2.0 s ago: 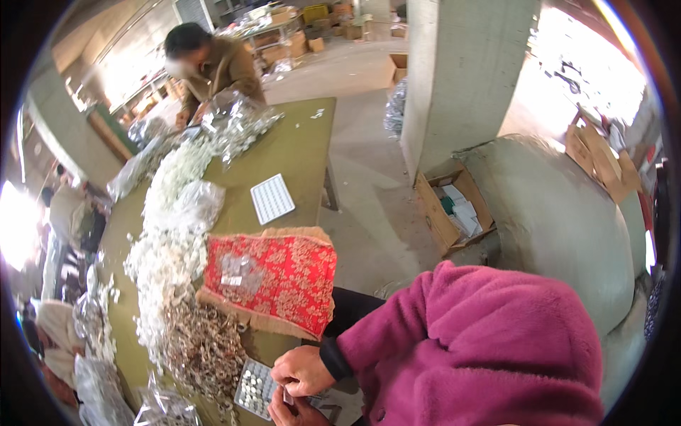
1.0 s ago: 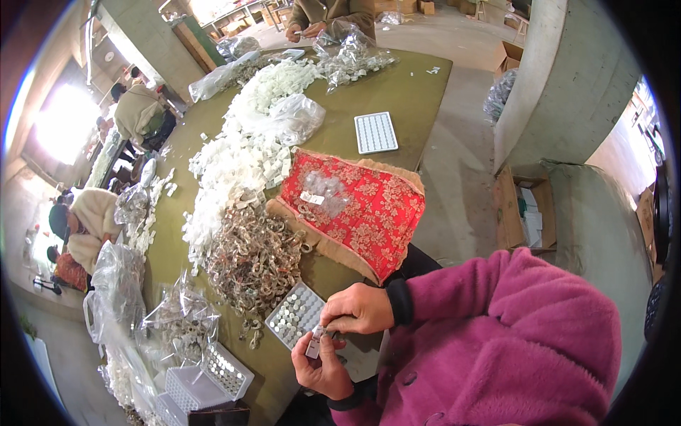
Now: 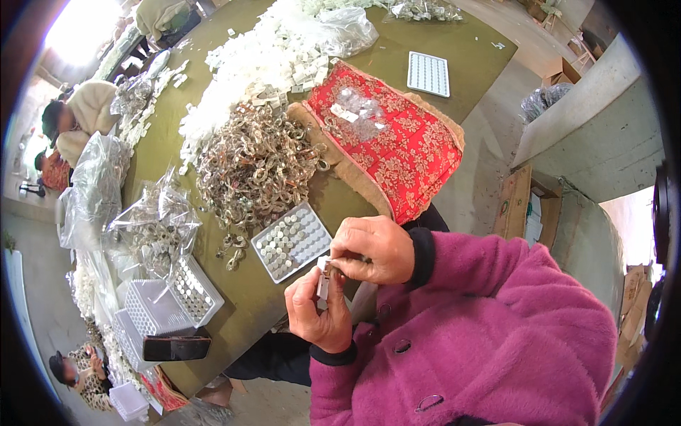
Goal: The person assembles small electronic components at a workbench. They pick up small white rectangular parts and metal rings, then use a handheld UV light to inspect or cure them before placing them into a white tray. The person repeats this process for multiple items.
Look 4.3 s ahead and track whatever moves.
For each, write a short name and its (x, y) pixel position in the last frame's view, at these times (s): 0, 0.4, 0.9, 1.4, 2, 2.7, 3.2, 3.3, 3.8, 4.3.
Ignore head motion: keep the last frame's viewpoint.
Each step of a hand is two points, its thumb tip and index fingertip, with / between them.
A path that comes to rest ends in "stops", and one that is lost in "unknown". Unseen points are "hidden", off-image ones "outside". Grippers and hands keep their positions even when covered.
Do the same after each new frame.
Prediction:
white plastic battery case: (323, 279) (314, 281) (311, 291) (303, 281) (291, 280) (311, 283) (329, 285) (333, 287) (304, 275) (304, 271)
coiled LED wire string: hidden hidden (344, 285) (335, 270) (327, 279) hidden hidden hidden (338, 272) hidden
left hand: (330, 275)/(312, 269) (318, 283)/(313, 270) (313, 291)/(309, 280) (315, 283)/(309, 276) (307, 290)/(309, 281) (321, 280)/(314, 268) (347, 292)/(339, 281) (345, 293)/(338, 283) (307, 283)/(307, 267) (315, 280)/(315, 270)
right hand: (339, 262)/(337, 253) (332, 274)/(340, 275) (305, 241)/(298, 221) (302, 238)/(301, 233) (285, 237)/(286, 228) (316, 272)/(312, 268) (338, 292)/(342, 282) (344, 293)/(349, 285) (317, 231)/(318, 226) (335, 287)/(324, 278)

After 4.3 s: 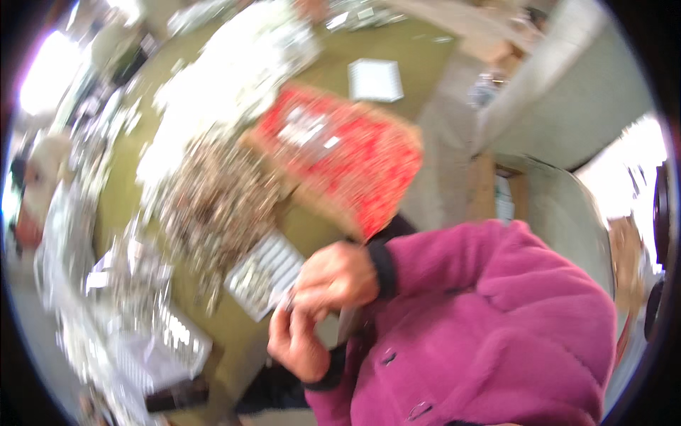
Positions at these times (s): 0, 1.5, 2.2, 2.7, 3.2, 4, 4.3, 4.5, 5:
white plastic battery case: (283, 298) hidden hidden (346, 311) (308, 309) (299, 292) (295, 303) (296, 309) (300, 321)
coiled LED wire string: hidden hidden hidden hidden (340, 303) (332, 301) (311, 321) (307, 325) (312, 331)
left hand: (296, 305)/(294, 295) (370, 297)/(368, 290) (358, 303)/(354, 296) (349, 313)/(340, 303) (314, 315)/(300, 306) (294, 299)/(282, 291) (287, 313)/(280, 295) (288, 319)/(282, 303) (294, 325)/(289, 311)
right hand: (317, 309)/(304, 302) (314, 307)/(317, 301) (350, 317)/(353, 310) (347, 313)/(350, 317) (332, 163)/(330, 156) (323, 181)/(319, 180) (306, 285)/(299, 279) (306, 304)/(303, 299) (309, 311)/(308, 311)

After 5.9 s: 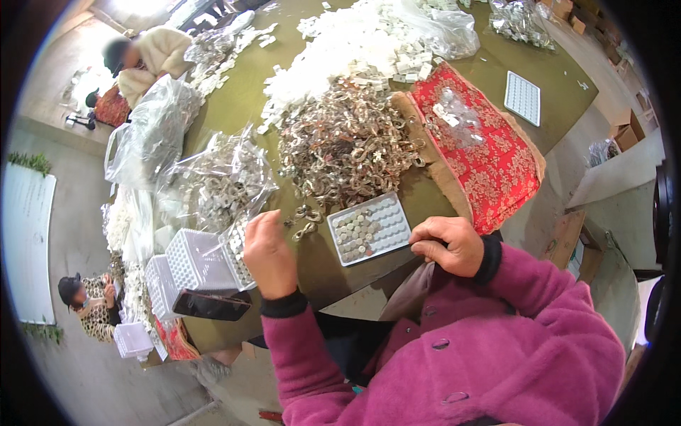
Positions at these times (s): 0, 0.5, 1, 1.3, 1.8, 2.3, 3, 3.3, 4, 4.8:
white plastic battery case: (446, 115) (446, 115) (446, 115) (446, 115) (446, 115) (446, 115) (415, 91) hidden hidden hidden
coiled LED wire string: hidden hidden hidden (393, 270) (416, 279) (441, 239) hidden hidden hidden hidden
left hand: (270, 228)/(265, 215) (271, 234)/(262, 227) (377, 264)/(377, 254) (389, 278)/(386, 270) (417, 288)/(413, 283) (438, 247)/(437, 229) (423, 101)/(414, 91) (426, 146)/(427, 141) (463, 243)/(470, 232) (494, 267)/(497, 259)
right hand: (416, 248)/(413, 244) (368, 248)/(367, 236) (377, 258)/(370, 251) (402, 271)/(400, 262) (434, 277)/(428, 271) (446, 242)/(441, 228) (443, 201)/(442, 195) (446, 185)/(446, 180) (420, 230)/(414, 220) (404, 247)/(406, 232)

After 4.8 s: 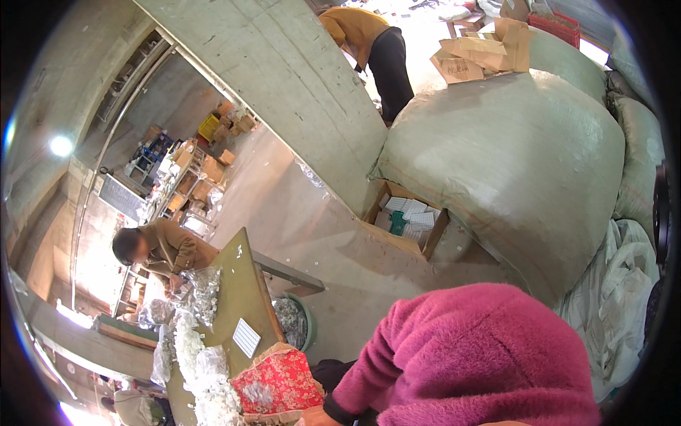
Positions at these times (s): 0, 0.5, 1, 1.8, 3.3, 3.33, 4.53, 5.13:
left hand: (327, 406)/(324, 402) (326, 410)/(326, 407) outside outside outside outside outside outside

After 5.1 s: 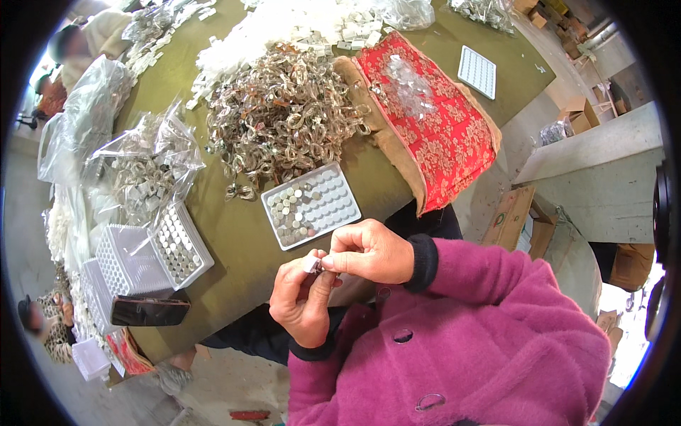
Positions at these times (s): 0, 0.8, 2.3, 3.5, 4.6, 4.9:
white plastic battery case: (314, 264) (319, 289) hidden (339, 251) (331, 284) (310, 284)
coiled LED wire string: (328, 275) (356, 287) (375, 270) (365, 258) (333, 311) (317, 307)
left hand: (324, 270)/(315, 257) (335, 297)/(313, 275) (350, 274)/(345, 259) (342, 260)/(332, 246) (315, 289)/(313, 267) (304, 268)/(307, 249)
right hand: (324, 263)/(335, 269) (335, 286)/(337, 293) (354, 271)/(353, 267) (419, 124)/(413, 118) (344, 280)/(342, 275) (320, 282)/(320, 275)

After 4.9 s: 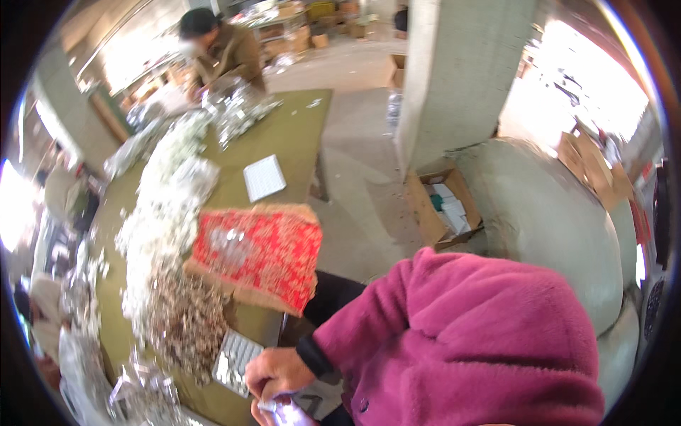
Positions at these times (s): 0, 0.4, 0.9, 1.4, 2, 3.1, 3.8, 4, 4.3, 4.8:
white plastic battery case: (270, 405) (239, 415) (201, 425) outside hidden hidden hidden hidden hidden hidden
coiled LED wire string: hidden hidden hidden hidden hidden hidden (269, 369) (278, 358) (272, 363) (251, 319)
left hand: (262, 398)/(257, 387) (264, 381)/(259, 373) (269, 388)/(260, 380) outside (197, 394)/(193, 390) (250, 376)/(245, 369) (269, 370)/(265, 365) (281, 373)/(271, 369) (282, 369)/(268, 364) (142, 345)/(136, 339)
right hand: (267, 400)/(266, 396) (260, 395)/(261, 390) (264, 398)/(264, 398) (257, 332)/(254, 328) (258, 340)/(256, 337) (249, 374)/(250, 372) (274, 357)/(272, 359) (283, 351)/(280, 350) (276, 361)/(267, 359) (256, 320)/(249, 313)

